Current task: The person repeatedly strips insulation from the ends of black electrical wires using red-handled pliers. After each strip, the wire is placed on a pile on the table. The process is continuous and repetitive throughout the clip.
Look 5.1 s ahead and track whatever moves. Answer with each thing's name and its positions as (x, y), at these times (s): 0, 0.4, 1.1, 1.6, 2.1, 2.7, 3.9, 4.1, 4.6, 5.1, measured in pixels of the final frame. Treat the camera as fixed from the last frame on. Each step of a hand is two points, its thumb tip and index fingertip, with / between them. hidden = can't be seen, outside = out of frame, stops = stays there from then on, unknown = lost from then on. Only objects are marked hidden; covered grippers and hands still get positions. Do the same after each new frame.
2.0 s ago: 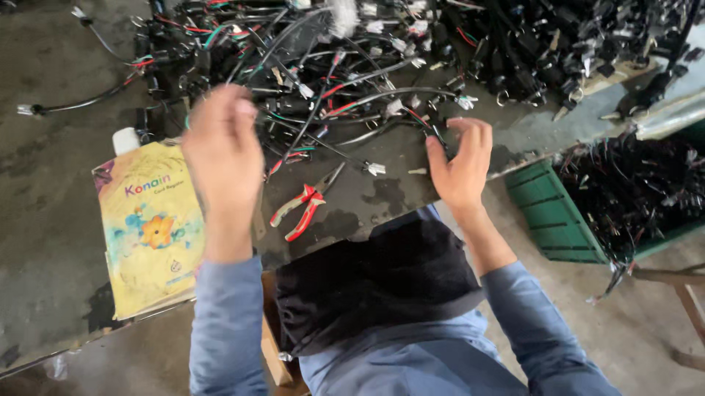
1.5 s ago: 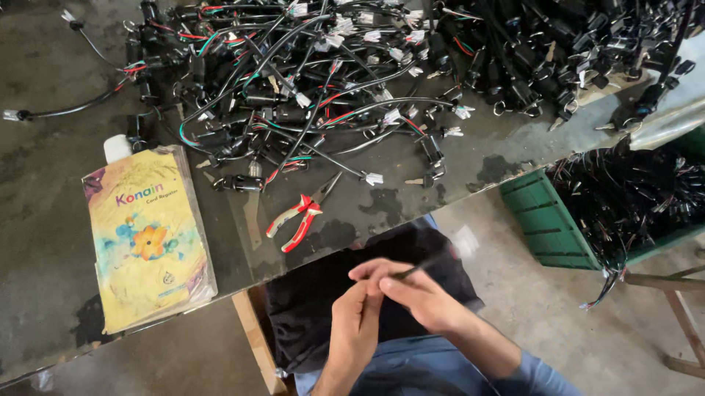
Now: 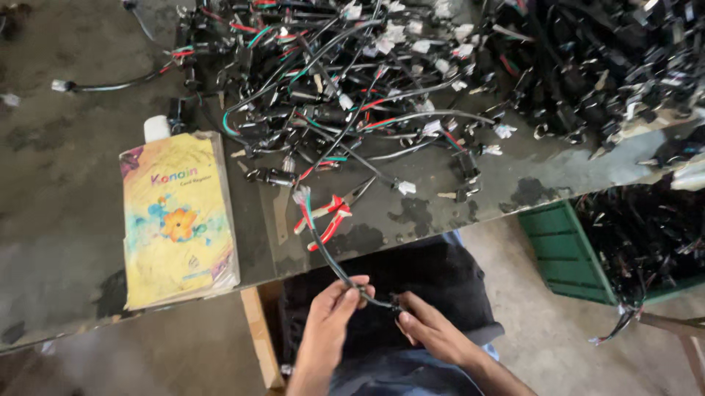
red-handled pliers: (338, 207) (338, 207) (338, 207) (338, 207) (340, 214) (387, 278) (380, 304) (379, 301) (384, 303) (357, 273)
black wire with key switch: (336, 267) (338, 266) (332, 278) (339, 277) (366, 227) (350, 225) (351, 238) (349, 241) (341, 282) (532, 179)
left hand: (366, 293)/(372, 284) (369, 303)/(356, 282) (390, 316)/(390, 302) (389, 318)/(392, 308) (348, 225)/(328, 205) (397, 289)/(392, 275) (383, 310)/(370, 304) (387, 311)/(377, 291) (393, 311)/(388, 290) (361, 282)/(347, 274)
right hand: (398, 313)/(390, 312) (379, 316)/(374, 301) (388, 318)/(394, 304) (396, 317)/(394, 324) (396, 287)/(398, 265) (400, 287)/(391, 267) (401, 287)/(396, 264) (396, 288)/(399, 261) (405, 318)/(403, 306) (500, 188)/(517, 178)

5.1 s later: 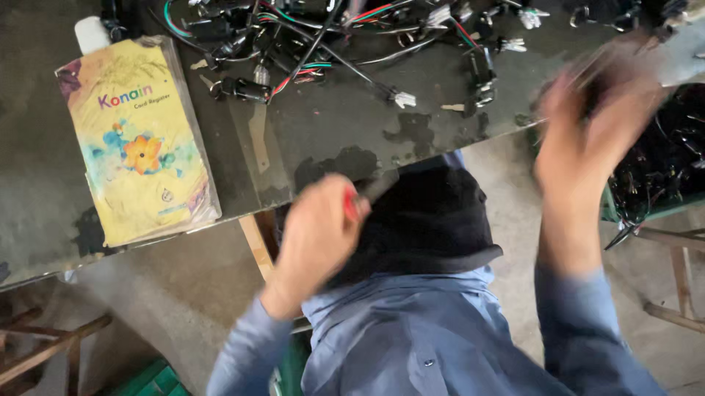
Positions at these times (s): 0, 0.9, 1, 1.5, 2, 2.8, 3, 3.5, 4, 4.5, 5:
red-handled pliers: (357, 201) (321, 96) (321, 96) (321, 96) (321, 96) (321, 96) (321, 96) (321, 96) (321, 96) (376, 243) (375, 229)
black wire with key switch: (308, 52) (426, 210) (424, 217) (305, 219) (332, 171) (346, 166) (312, 174) (308, 185) (355, 169) (358, 168) (342, 167)
left hand: (361, 212)/(345, 204) (410, 253)/(406, 237) (402, 244)/(399, 233) (318, 235)/(342, 228) (375, 217)/(357, 193) (376, 229)/(366, 201) (373, 216)/(376, 206) (371, 228)/(375, 212) (368, 188)/(350, 150) (390, 252)/(382, 244) (376, 235)/(366, 227)
right hand: (547, 97)/(572, 82) (443, 190)/(421, 201) (478, 161)/(446, 178) (370, 222)/(374, 201) (379, 225)/(374, 205) (379, 228)/(379, 207) (375, 225)/(384, 206) (373, 230)/(380, 214) (420, 222)/(409, 215) (407, 228)/(401, 200) (392, 218)/(389, 196)

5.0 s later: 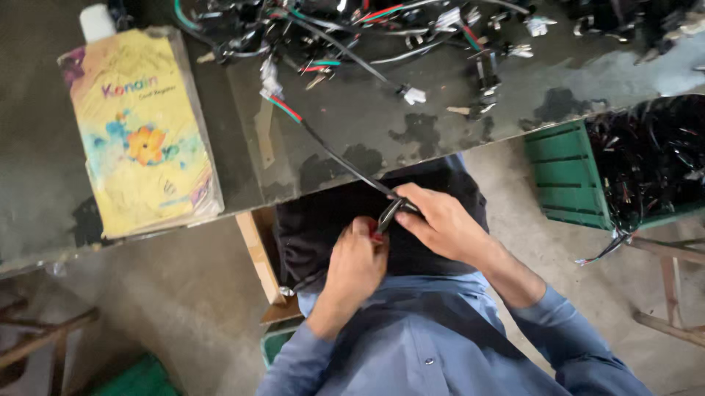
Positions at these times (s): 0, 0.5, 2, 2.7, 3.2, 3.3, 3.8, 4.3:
red-handled pliers: (380, 228) (376, 233) (324, 127) stops
black wire with key switch: (347, 53) (347, 53) (356, 24) (435, 199) (390, 185) (329, 170) (308, 171) (283, 202)
left hand: (379, 234)/(370, 226) (389, 246)/(378, 229) (351, 33)/(348, 21) (401, 235)/(408, 228) (378, 208)/(385, 222) (337, 199)/(360, 214) (361, 212)/(363, 187) (365, 221)/(348, 197)
right hand: (396, 217)/(395, 195) (396, 212)/(400, 186) (384, 175)/(397, 158) (496, 143)/(457, 159) (437, 149)/(415, 134) (390, 255)/(377, 228) (389, 229)/(379, 215) (374, 233)/(374, 202)

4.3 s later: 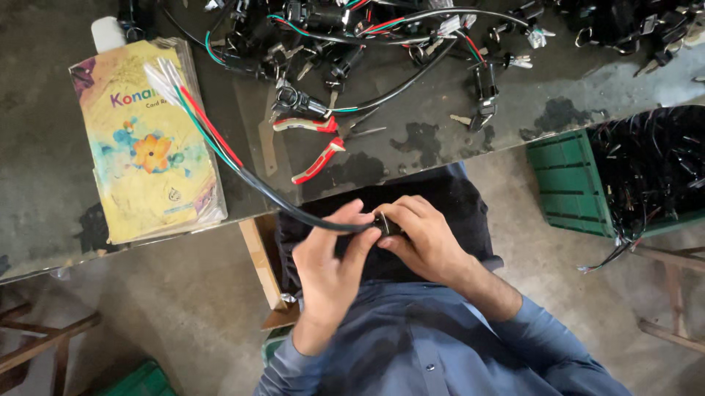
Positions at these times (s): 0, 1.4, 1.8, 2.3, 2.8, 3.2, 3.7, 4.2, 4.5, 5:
red-handled pliers: (331, 136) (340, 130) (382, 256) (379, 234) (384, 234) (382, 238) (383, 238) (368, 131) (354, 138) (354, 138)
black wire with key switch: (292, 209) (406, 109) (366, 169) (351, 171) (346, 168) (356, 192) (354, 195) hidden hidden hidden
black wire with key switch: (397, 91) (397, 91) (397, 91) (397, 91) (397, 91) (397, 91) (397, 91) (397, 91) (455, 13) (446, 218)
left hand: (372, 230)/(356, 206) (357, 159)/(329, 121) (393, 268)/(386, 255) (387, 246)/(379, 231) (389, 241)/(376, 232) (399, 236)/(388, 219) (391, 247)/(380, 240) (394, 131)/(376, 84) (431, 20)/(433, 9) (405, 222)/(412, 225)
right hand: (380, 242)/(381, 211) (418, 211)/(420, 190) (418, 233)/(407, 211) (400, 222)/(399, 195) (406, 218)/(406, 197) (399, 242)/(403, 220) (384, 236)/(397, 220) (453, 195)/(462, 182) (397, 269)/(394, 251) (469, 196)/(454, 194)

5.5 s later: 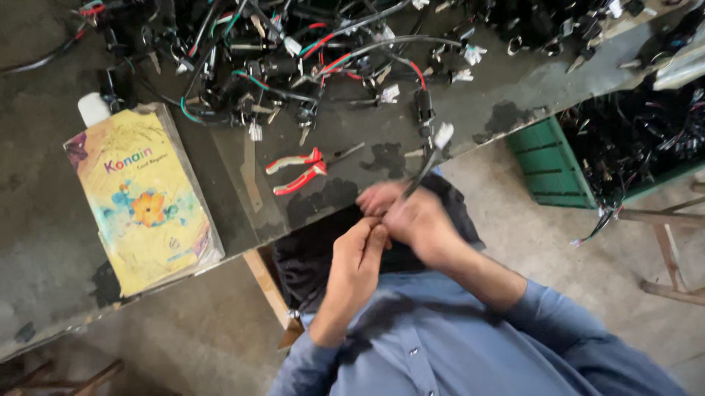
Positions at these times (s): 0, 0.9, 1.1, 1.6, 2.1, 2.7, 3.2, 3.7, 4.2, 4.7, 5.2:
black wire with key switch: (402, 200) (287, 193) (281, 182) (284, 193) (279, 203) (278, 214) (267, 224) (278, 202) (289, 242) (293, 225) (339, 151)
left hand: (381, 225)/(385, 235) (282, 209)/(307, 194) (326, 208)/(327, 194) (347, 221)/(333, 202) (348, 232)/(332, 212) (349, 237)/(329, 228) (356, 247)/(327, 234) (350, 241)/(322, 217) (354, 237)/(346, 225) (354, 257)/(359, 240) (320, 187)/(289, 155)
right hand: (393, 207)/(380, 208) (359, 231)/(364, 207) (361, 224)/(355, 207) (358, 238)/(355, 212) (359, 241)/(361, 216) (360, 249)/(360, 223) (358, 255)/(359, 227) (357, 254)/(352, 225) (364, 243)/(363, 226) (365, 253)/(366, 244) (378, 219)/(377, 194)

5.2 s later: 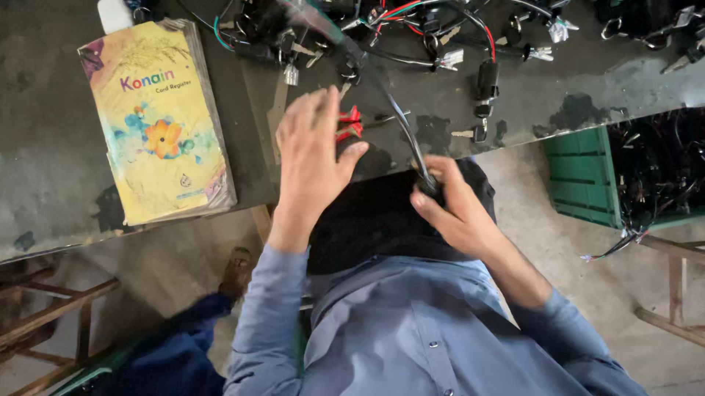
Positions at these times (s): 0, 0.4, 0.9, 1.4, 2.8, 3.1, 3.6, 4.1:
red-handled pliers: (352, 123) (388, 235) (389, 224) (387, 227) (341, 111) stops
black wire with key switch: (397, 113) (380, 149) (369, 153) (358, 154) hidden hidden hidden hidden
black wire with key switch: hidden hidden hidden hidden hidden outside (295, 56) (280, 45)
left hand: (366, 150)/(341, 106) (405, 247)/(396, 232) (397, 236)/(387, 222) (398, 237)/(386, 228) (257, 6)/outside outside (286, 110)/(290, 104) (264, 102)/(279, 93)
right hand: (419, 197)/(422, 169) (424, 223)/(414, 192) (410, 215)/(409, 193) (413, 212)/(413, 182) (404, 204)/(412, 192) (397, 212)/(400, 203) (388, 222)/(389, 209) (388, 226)/(388, 214)

